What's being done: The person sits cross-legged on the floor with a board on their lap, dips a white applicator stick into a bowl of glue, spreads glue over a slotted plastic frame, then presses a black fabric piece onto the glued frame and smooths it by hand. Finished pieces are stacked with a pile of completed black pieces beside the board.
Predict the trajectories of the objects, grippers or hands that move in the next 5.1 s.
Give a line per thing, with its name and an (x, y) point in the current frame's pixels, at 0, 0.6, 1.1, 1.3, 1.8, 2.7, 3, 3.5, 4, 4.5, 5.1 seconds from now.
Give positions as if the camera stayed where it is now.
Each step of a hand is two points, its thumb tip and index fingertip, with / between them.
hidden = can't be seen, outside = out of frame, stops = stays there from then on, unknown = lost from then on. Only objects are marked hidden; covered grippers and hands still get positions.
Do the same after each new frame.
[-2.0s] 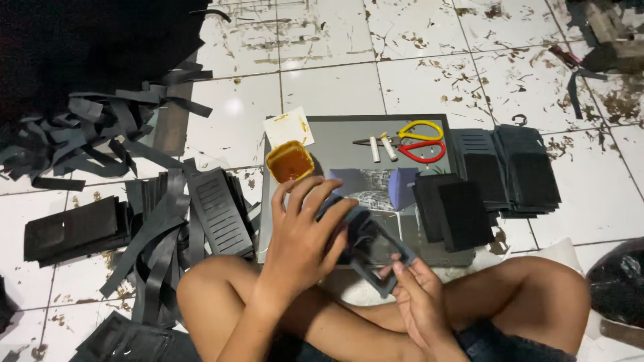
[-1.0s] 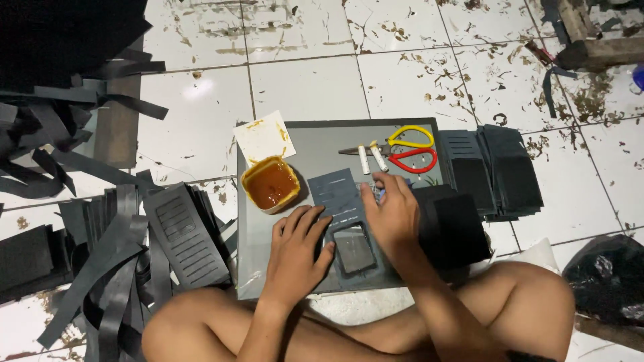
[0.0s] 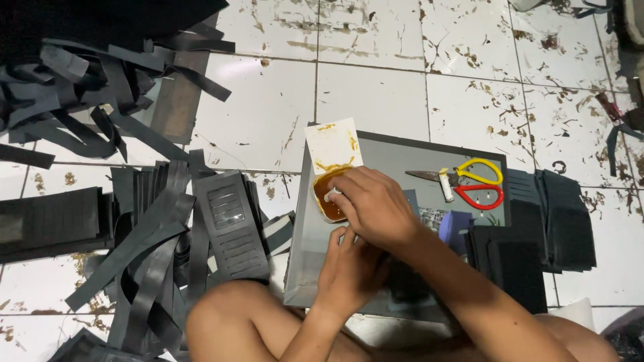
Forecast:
slotted blue-grey frame with window: (404, 274) (402, 265) (404, 248) (407, 245) (407, 244) (404, 228) (407, 234) (408, 240) (404, 268) (403, 251) (404, 245)
white glue applicator stick: (332, 194) (362, 202) (427, 228) (465, 240) (440, 237) (397, 240) (402, 256) (383, 233) (360, 205) (353, 187) (387, 217)
left hand: (385, 259)/(390, 242) (387, 260)/(386, 239) (390, 257)/(390, 232) (391, 259)/(389, 229) (391, 262)/(385, 225) (384, 254)/(385, 223) (375, 255)/(386, 223) (374, 254)/(383, 221) (385, 250)/(381, 234) (385, 244)/(382, 224) (385, 244)/(381, 227)
right hand: (335, 195)/(335, 188) (371, 184)/(370, 190) (436, 215)/(426, 215) (485, 235)/(476, 226) (444, 237)/(449, 234) (396, 241)/(395, 235) (398, 256)/(395, 249) (419, 319)/(415, 318) (361, 205)/(362, 197) (360, 184)/(359, 180) (399, 210)/(393, 203)

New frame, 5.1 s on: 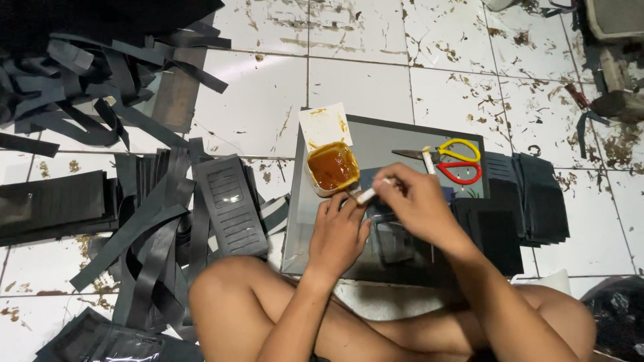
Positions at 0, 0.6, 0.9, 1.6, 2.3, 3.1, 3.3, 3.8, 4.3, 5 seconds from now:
white glue applicator stick: (370, 192) (411, 207) (420, 215) (428, 270) (389, 278) (413, 195) (405, 181) (418, 160) (413, 161) (418, 248)
right hand: (381, 185)/(376, 180) (416, 207)/(414, 203) (419, 216)/(418, 213) (430, 271)/(431, 266) (400, 283)/(403, 275) (419, 201)/(424, 193) (411, 187)/(418, 180) (421, 167)/(422, 165) (416, 171)/(419, 166) (433, 251)/(426, 243)

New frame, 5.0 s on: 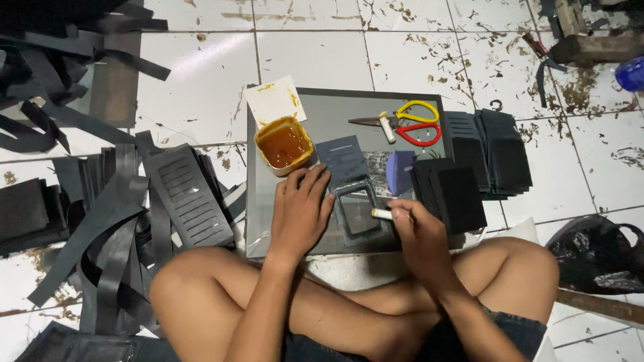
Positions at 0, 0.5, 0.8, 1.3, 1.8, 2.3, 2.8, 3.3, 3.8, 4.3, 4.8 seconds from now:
slotted blue-grey frame with window: (351, 190) (350, 189) (350, 189) (349, 188) (347, 188) (344, 190) (345, 194) (341, 193) (337, 185) stops
white glue applicator stick: (384, 214) (374, 230) (375, 244) (374, 240) (376, 243) (390, 168) (372, 127) (382, 137) stops
black rectangular fabric piece: (461, 199) (461, 199) (461, 199) (461, 199) (461, 199) (461, 199) (461, 199) (461, 199) (453, 201) (393, 242) (367, 240)
left hand: (333, 197)/(330, 174) (334, 200)/(329, 175) (334, 200)/(328, 174) (334, 201)/(327, 175) (334, 201)/(328, 175) (336, 210)/(330, 176) (326, 198)/(336, 178) (324, 197)/(334, 168) (331, 207)/(338, 184) (388, 273)/(384, 256) (352, 253)/(346, 247)
right hand: (396, 215)/(390, 208) (369, 233)/(369, 226) (369, 245)/(371, 241) (370, 239)/(369, 237) (370, 244)/(371, 242) (394, 181)/(401, 173) (369, 138)/(371, 139) (384, 156)/(388, 155) (448, 221)/(459, 210) (412, 270)/(407, 253) (384, 245)/(382, 240)

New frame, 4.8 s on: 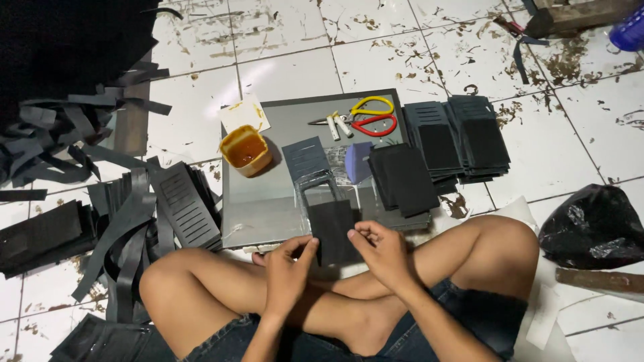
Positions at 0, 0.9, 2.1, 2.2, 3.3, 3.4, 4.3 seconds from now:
black rectangular fabric piece: (334, 232) (323, 217) stops
left hand: (313, 243)/(312, 240) (305, 220)/(300, 228) (301, 219)/(294, 227) (301, 218)/(294, 228) (298, 216)/(299, 199) (298, 217)/(300, 197) (299, 208)/(296, 188)
right hand: (353, 236)/(353, 232) (339, 209)/(341, 212) (339, 208)/(347, 214) (339, 208)/(347, 214) (336, 211)/(332, 196) stops

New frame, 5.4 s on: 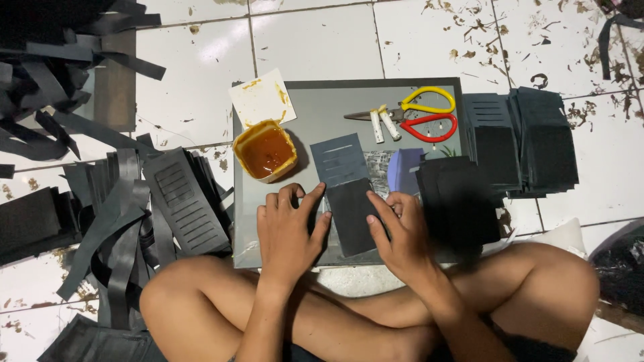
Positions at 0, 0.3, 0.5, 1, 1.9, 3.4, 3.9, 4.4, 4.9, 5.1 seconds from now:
slotted blue-grey frame with window: (342, 175) (341, 172) (342, 174) (342, 176) (344, 189) (347, 193) (353, 188) (352, 192) stops
black rectangular fabric piece: (354, 217) (348, 210) (353, 216) (354, 216) (339, 230) (351, 227) stops
left hand: (329, 215)/(325, 186) (330, 217)/(325, 188) (331, 216)/(325, 188) (330, 215)/(324, 188) (317, 214)/(324, 191) (332, 218)/(330, 194) stops
right hand: (368, 218)/(366, 194) (331, 225)/(328, 195) (347, 215)/(347, 187) (363, 207)/(369, 175) (338, 231)/(329, 198) (360, 284)/(349, 244) (358, 233)/(358, 196) (372, 270)/(358, 237) (357, 272)/(334, 240) (362, 305)/(338, 280)

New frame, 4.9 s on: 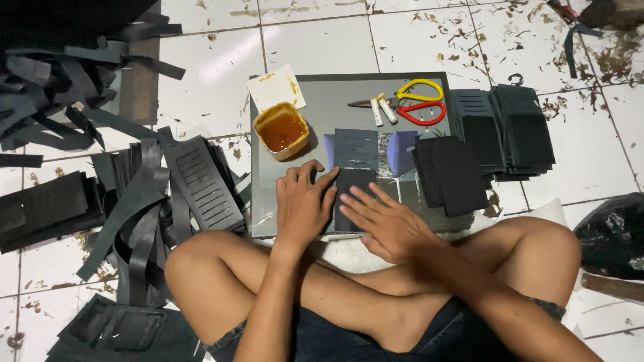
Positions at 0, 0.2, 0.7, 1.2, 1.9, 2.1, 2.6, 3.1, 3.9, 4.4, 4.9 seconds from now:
slotted blue-grey frame with window: (355, 163) (356, 164) (356, 164) (356, 162) (359, 161) (357, 160) (358, 162) (359, 164) (361, 184) (358, 224) (381, 239)
black rectangular fabric piece: (352, 199) (355, 199) (355, 199) (355, 199) (355, 199) (354, 197) (358, 199) (358, 199) (361, 218) (364, 255) (386, 272)
left hand: (335, 190)/(337, 171) (334, 190)/(336, 173) (334, 190)/(338, 172) (334, 190)/(337, 168) (337, 188)/(339, 167) (339, 188)/(341, 170) (330, 189)/(342, 172) (325, 193)/(339, 170) (343, 231)/(347, 216) (339, 238)/(348, 240) (366, 255)/(372, 249)
right hand: (362, 238)/(341, 208) (368, 266)/(345, 245) (360, 264)/(335, 235) (345, 269)/(337, 228) (370, 246)/(380, 204) (356, 213)/(370, 170) (376, 200)/(388, 165) (356, 281)/(341, 244) (385, 244)/(401, 214) (392, 278)/(396, 233) (405, 270)/(417, 231)

